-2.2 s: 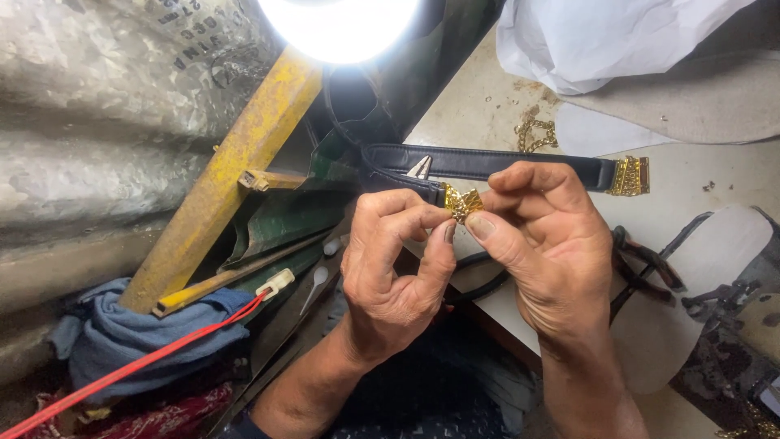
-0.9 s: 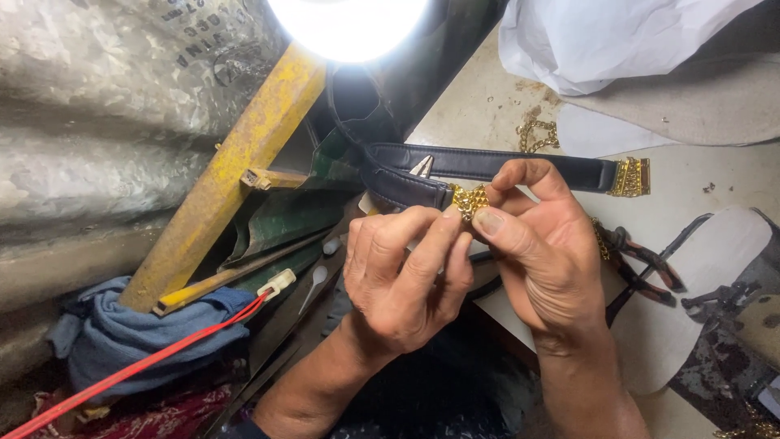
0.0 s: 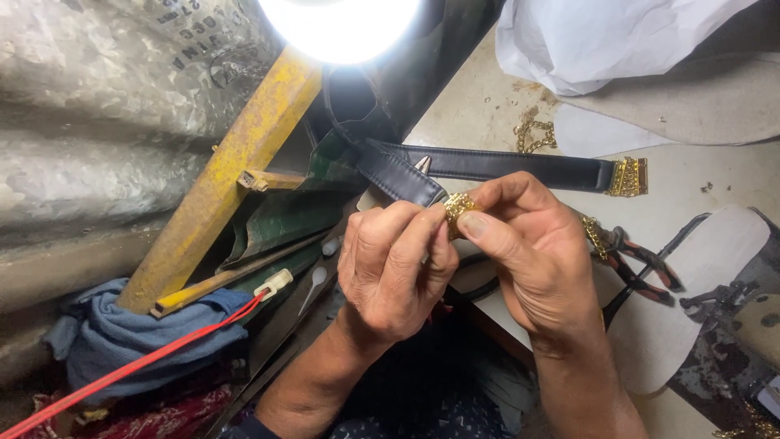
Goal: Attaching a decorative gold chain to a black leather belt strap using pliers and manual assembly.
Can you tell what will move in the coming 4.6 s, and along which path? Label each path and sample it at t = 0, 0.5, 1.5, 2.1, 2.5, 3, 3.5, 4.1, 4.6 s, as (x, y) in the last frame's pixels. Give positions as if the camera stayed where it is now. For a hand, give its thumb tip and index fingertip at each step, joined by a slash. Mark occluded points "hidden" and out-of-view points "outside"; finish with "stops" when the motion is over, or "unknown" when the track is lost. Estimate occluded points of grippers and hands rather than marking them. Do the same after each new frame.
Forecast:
black leather strap with gold chain ends: (457, 163) (455, 163) (451, 163) (454, 163) (476, 165) (448, 162) (480, 145) (441, 159) (443, 145)
left hand: (443, 225)/(436, 206) (437, 227)/(431, 209) (437, 244)/(446, 214) (437, 240)/(444, 221) (430, 255)/(448, 182) (447, 239)/(443, 239) (469, 196)/(466, 204) (421, 167)/(434, 177) (428, 164)/(440, 165)
right hand: (469, 219)/(477, 205) (466, 222)/(472, 196) (487, 222)/(493, 193) (486, 237)/(502, 186) (478, 260)/(489, 206) (488, 230)/(509, 186) (507, 181)/(545, 136) (482, 146)/(511, 95) (478, 159)/(499, 134)

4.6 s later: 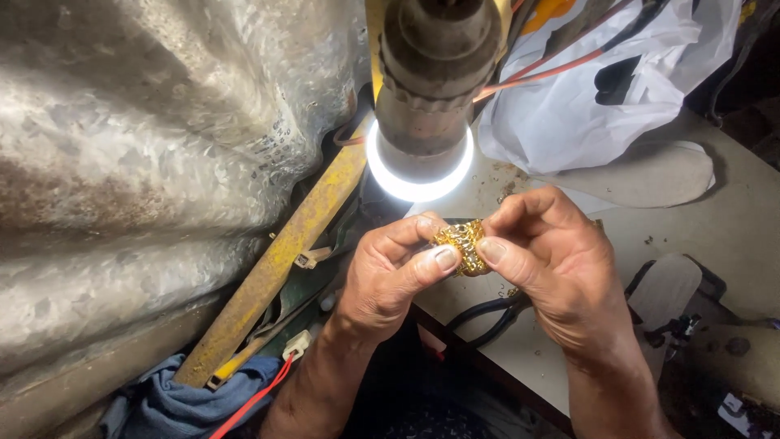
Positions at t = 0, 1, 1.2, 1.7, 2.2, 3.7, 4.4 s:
black leather strap with gold chain ends: (461, 238) (506, 236) (509, 242) (500, 257) (509, 285) (460, 281) (454, 277)
left hand: (454, 255)/(461, 253) (472, 266)/(475, 252) (480, 282)/(487, 272) (489, 307)/(496, 301) (533, 328)/(544, 312) (451, 327)/(452, 312) (443, 325)/(451, 322)
right hand: (487, 246)/(500, 227) (483, 281)/(482, 250) (491, 288)/(493, 265) (504, 298)/(498, 284) (534, 316)/(533, 293) (482, 334)/(474, 313) (477, 338)/(489, 304)

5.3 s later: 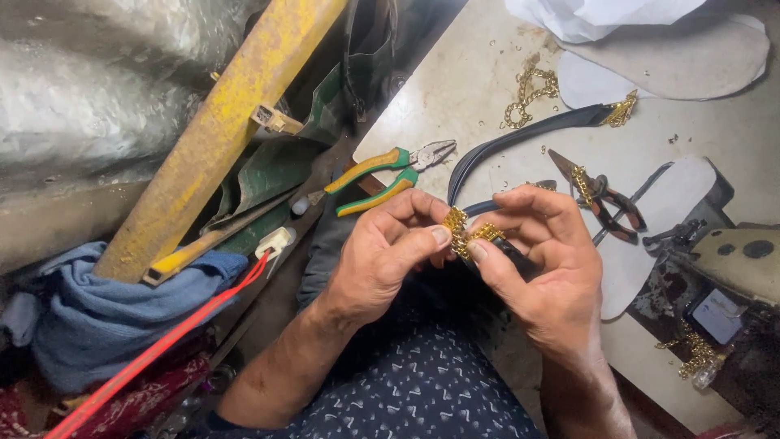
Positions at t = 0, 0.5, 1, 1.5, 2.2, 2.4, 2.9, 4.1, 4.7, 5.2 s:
left hand: (447, 233)/(450, 226) (450, 235)/(447, 224) (447, 240)/(436, 199) (444, 248)/(438, 178) (435, 248)/(432, 157) (436, 246)/(432, 157) (436, 252)/(436, 240) (439, 238)/(432, 196) (437, 236)/(430, 192) (438, 237)/(427, 183)
right hand: (473, 249)/(503, 203) (474, 247)/(508, 200) (468, 250)/(502, 201) (466, 258)/(498, 200) (454, 253)/(491, 184) (454, 253)/(480, 196) (456, 258)/(479, 218) (461, 253)/(489, 205) (463, 255)/(494, 204) (457, 248)/(486, 191)

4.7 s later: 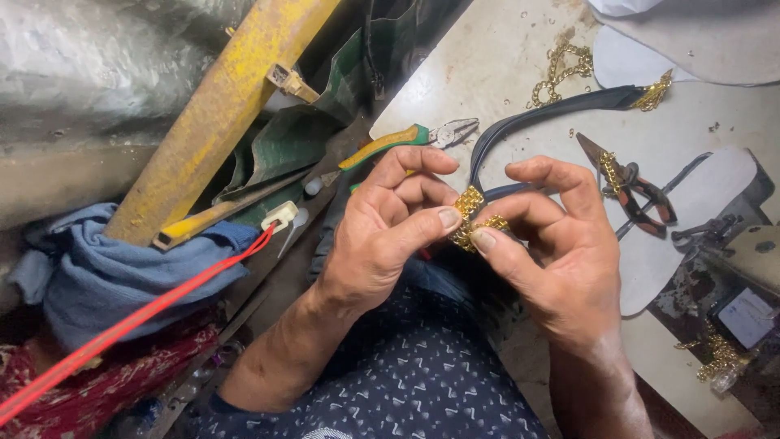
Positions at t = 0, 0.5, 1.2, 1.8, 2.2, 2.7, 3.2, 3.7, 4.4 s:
left hand: (454, 215)/(449, 169) (455, 217)/(446, 159) (448, 210)/(435, 161) (451, 218)/(438, 158) (447, 217)/(438, 156) (446, 214)/(439, 158) (454, 212)/(442, 158) (448, 208)/(443, 195) (440, 206)/(425, 171)
right hand: (480, 237)/(516, 185) (475, 230)/(508, 171) (470, 231)/(505, 171) (477, 226)/(491, 170) (473, 232)/(502, 178) (465, 236)/(509, 176) (480, 231)/(523, 182) (474, 242)/(515, 190) (470, 246)/(514, 188)

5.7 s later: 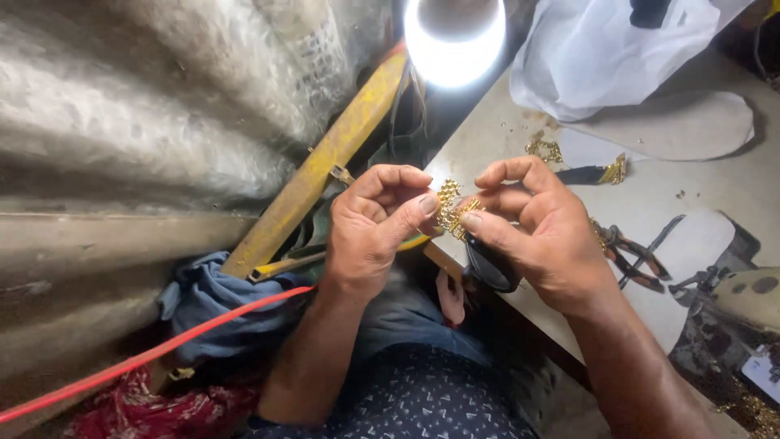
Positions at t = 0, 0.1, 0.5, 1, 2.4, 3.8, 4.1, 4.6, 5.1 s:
black leather strap with gold chain ends: (490, 266) (489, 262) (490, 256) (484, 260) (477, 268) (479, 266) (585, 178) (571, 176) (578, 174)
left hand: (434, 201)/(426, 184) (434, 195)/(425, 179) (442, 193)/(434, 171) (436, 194)/(425, 168) (442, 208)/(447, 184) (457, 206)/(460, 196) (469, 207)/(465, 175) (456, 205)/(458, 195) (458, 210)/(458, 196)
right hand: (469, 219)/(486, 187) (466, 215)/(481, 183) (462, 209)/(489, 170) (464, 219)/(477, 175) (462, 228)/(478, 184) (473, 224)/(461, 207) (491, 190)/(492, 182) (488, 191)/(486, 191) (492, 189)/(492, 190)

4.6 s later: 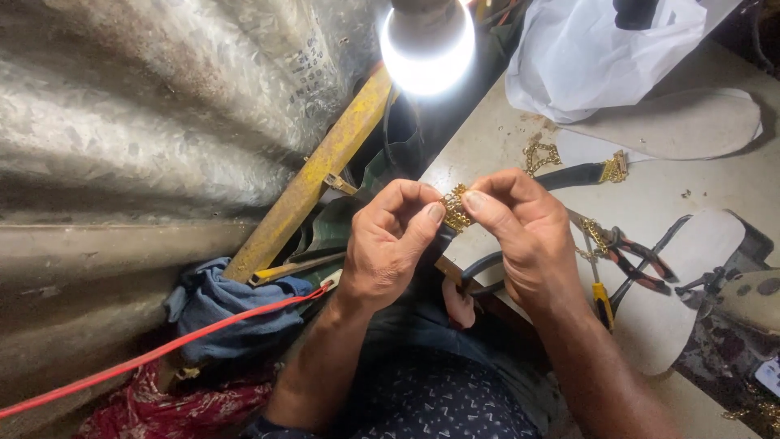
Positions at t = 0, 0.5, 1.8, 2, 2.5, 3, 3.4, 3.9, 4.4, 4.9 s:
black leather strap with gold chain ends: (555, 179) (561, 177) (565, 173) (570, 169) (569, 162) (571, 159) (572, 161) (572, 165) (571, 165) (565, 167)
left hand: (441, 211)/(445, 200) (444, 215)/(444, 202) (447, 208)/(456, 199) (452, 208)/(456, 179) (448, 198)/(453, 156) (463, 209)/(460, 164) (460, 204)/(462, 167) (468, 208)/(471, 168) (464, 202)/(466, 156) (468, 203)/(467, 151)
right hand: (474, 196)/(473, 196) (477, 194)/(478, 195) (481, 191)/(476, 189) (481, 180)/(474, 180) (480, 181)/(471, 179) (487, 189)/(484, 183) (487, 194)/(479, 191) (491, 194)/(480, 195) (490, 191)/(480, 190) (485, 191)/(471, 193)

